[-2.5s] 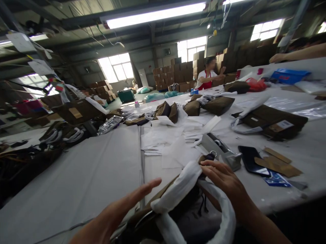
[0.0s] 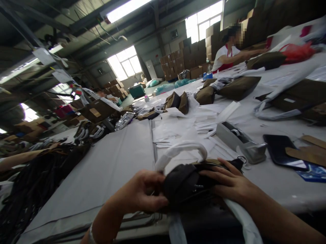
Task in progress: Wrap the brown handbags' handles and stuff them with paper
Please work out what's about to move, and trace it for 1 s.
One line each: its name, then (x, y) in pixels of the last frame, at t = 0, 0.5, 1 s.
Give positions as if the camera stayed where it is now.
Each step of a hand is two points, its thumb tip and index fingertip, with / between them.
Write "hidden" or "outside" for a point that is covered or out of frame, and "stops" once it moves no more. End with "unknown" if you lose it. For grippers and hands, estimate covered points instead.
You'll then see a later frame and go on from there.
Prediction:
brown handbag with white-wrapped handles: (204, 190) (189, 187) (185, 191)
rolled black shoulder strap: (177, 182) (146, 166) (146, 173)
left hand: (169, 204)/(168, 200) (140, 164)/(142, 169) (196, 228)/(188, 188)
right hand: (216, 195)/(209, 194) (211, 192)/(209, 193) (207, 188)/(204, 187)

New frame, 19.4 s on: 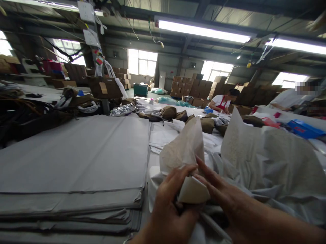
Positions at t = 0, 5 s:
left hand: (199, 199)/(193, 166) (148, 183)/(149, 175)

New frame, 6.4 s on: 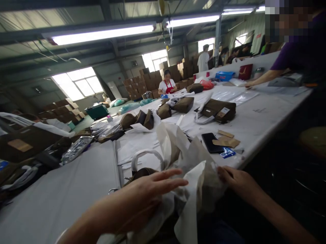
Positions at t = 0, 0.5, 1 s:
white stuffing paper: (186, 180) (188, 174) (186, 171)
left hand: (160, 196)/(187, 183) (182, 165)/(184, 167) (193, 182)/(181, 142)

